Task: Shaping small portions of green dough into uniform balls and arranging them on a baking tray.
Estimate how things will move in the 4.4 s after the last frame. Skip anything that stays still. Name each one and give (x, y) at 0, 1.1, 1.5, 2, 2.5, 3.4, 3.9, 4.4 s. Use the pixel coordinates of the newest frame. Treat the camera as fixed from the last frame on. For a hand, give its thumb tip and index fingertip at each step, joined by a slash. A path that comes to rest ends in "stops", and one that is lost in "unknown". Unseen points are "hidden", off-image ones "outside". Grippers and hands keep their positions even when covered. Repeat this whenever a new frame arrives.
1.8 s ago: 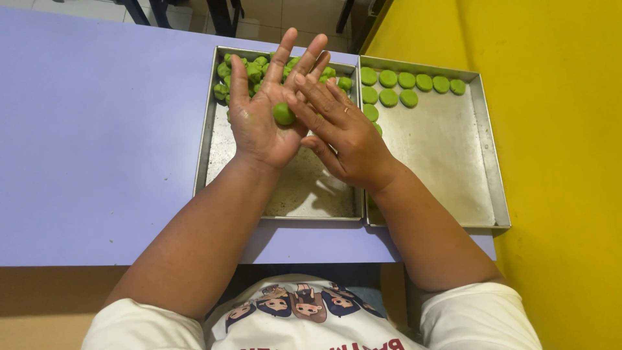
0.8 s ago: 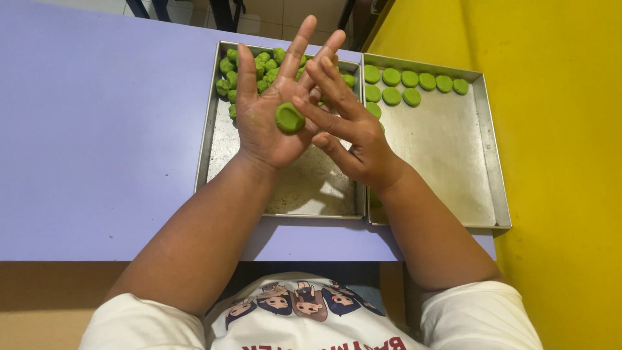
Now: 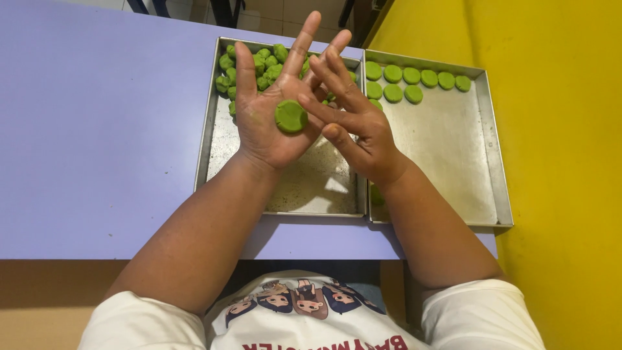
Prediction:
green dough piece: (291, 116) (296, 117) (297, 115) (309, 122) (312, 132) (444, 82) (429, 92) (429, 95)
left hand: (237, 45)/(318, 16) (242, 52)/(317, 23) (240, 52)/(312, 23) (244, 55)/(314, 22) (257, 54)/(318, 24) (250, 53)/(300, 29) (250, 52)/(299, 29) (246, 54)/(292, 30)
right hand: (325, 128)/(301, 98) (306, 142)/(284, 119) (300, 145)/(279, 123) (306, 129)/(305, 106) (304, 138)/(302, 125) (444, 80)/(447, 72) (427, 89)/(427, 83) (430, 90)/(432, 89)

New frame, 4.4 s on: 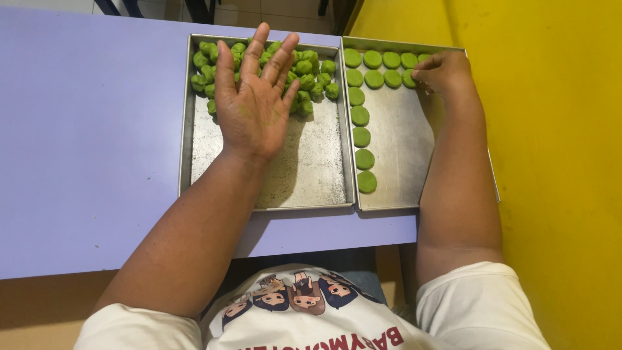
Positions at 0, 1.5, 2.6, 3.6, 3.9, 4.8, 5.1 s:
green dough piece: (305, 109) (300, 119) (283, 94) hidden hidden hidden hidden
left hand: (220, 51)/(267, 22) (215, 53)/(251, 27) (228, 47)/(275, 27) (227, 48)/(292, 20) (227, 50)/(287, 19) (237, 48)/(300, 23) (214, 47)/(274, 12)
right hand: (413, 74)/(416, 73) (307, 119)/(306, 122) (288, 105)/(274, 81) (282, 122)/(268, 82) (267, 162)/(244, 126) (270, 152)/(252, 110) (274, 161)/(256, 129)

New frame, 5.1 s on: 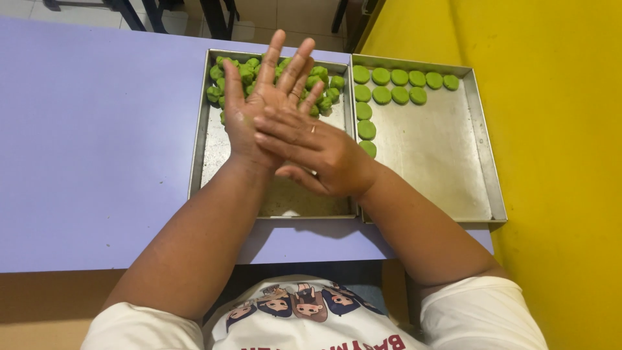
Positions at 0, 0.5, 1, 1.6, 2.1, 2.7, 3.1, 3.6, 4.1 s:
left hand: (223, 62)/(282, 31) (244, 64)/(302, 42) (252, 63)/(313, 45) (220, 63)/(278, 33) (227, 62)/(285, 36) (255, 64)/(312, 50) (258, 64)/(316, 52) (232, 61)/(292, 33) (215, 61)/(270, 28)
right hand: (275, 171)/(258, 139) (271, 169)/(252, 133) (283, 144)/(271, 105) (288, 142)/(280, 116) (280, 167)/(264, 137) (286, 133)/(278, 97) (283, 143)/(270, 108) (291, 124)/(285, 90) (289, 146)/(277, 118)

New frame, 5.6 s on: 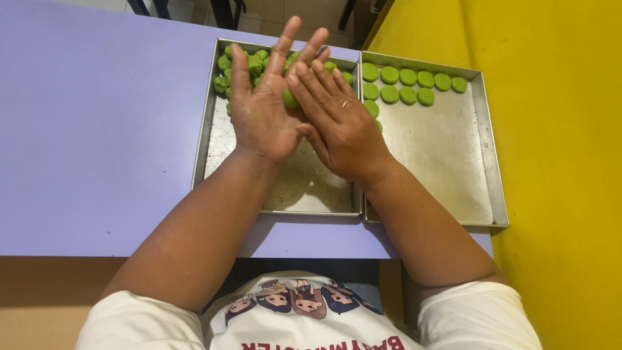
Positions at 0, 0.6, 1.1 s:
left hand: (234, 49)/(297, 20) (260, 53)/(319, 34) (253, 50)/(307, 30)
right hand: (296, 125)/(294, 82) (288, 162)/(273, 128) (287, 143)/(275, 100)

